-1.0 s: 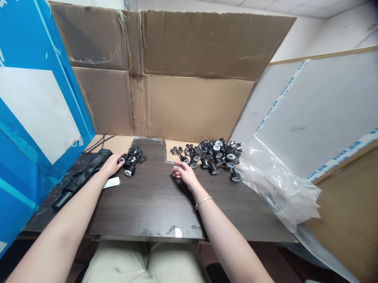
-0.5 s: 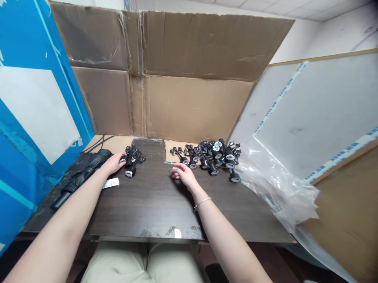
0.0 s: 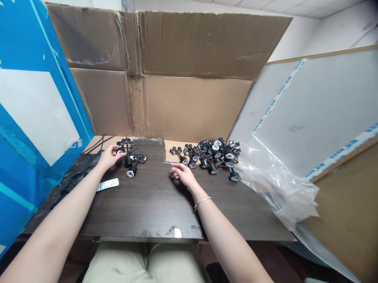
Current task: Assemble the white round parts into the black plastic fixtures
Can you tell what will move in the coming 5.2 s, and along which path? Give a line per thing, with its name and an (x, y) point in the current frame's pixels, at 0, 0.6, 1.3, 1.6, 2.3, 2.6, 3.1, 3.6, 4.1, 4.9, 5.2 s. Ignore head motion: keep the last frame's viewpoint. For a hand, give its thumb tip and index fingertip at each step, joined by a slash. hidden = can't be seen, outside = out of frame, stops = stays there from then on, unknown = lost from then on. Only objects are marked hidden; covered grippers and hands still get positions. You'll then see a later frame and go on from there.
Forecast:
black plastic fixture with white round insert: (122, 148) (122, 143) (162, 166) stops
left hand: (125, 154)/(119, 149) (128, 150)/(124, 144) (166, 173)/(161, 166) (166, 176)/(160, 169) (162, 171)/(161, 165) (162, 170)/(162, 165) (161, 180)/(164, 165) (160, 176)/(163, 168) (156, 176)/(161, 167) (159, 171)/(161, 168) (157, 170)/(160, 167)
right hand: (171, 169)/(171, 166) (171, 169)/(170, 166) (164, 176)/(160, 165) (162, 179)/(156, 168) (163, 176)/(162, 164) (162, 177)/(161, 165) (161, 178)/(161, 167) (160, 178)/(162, 169) (158, 177)/(164, 169) (159, 177)/(162, 171) (160, 177)/(162, 167)

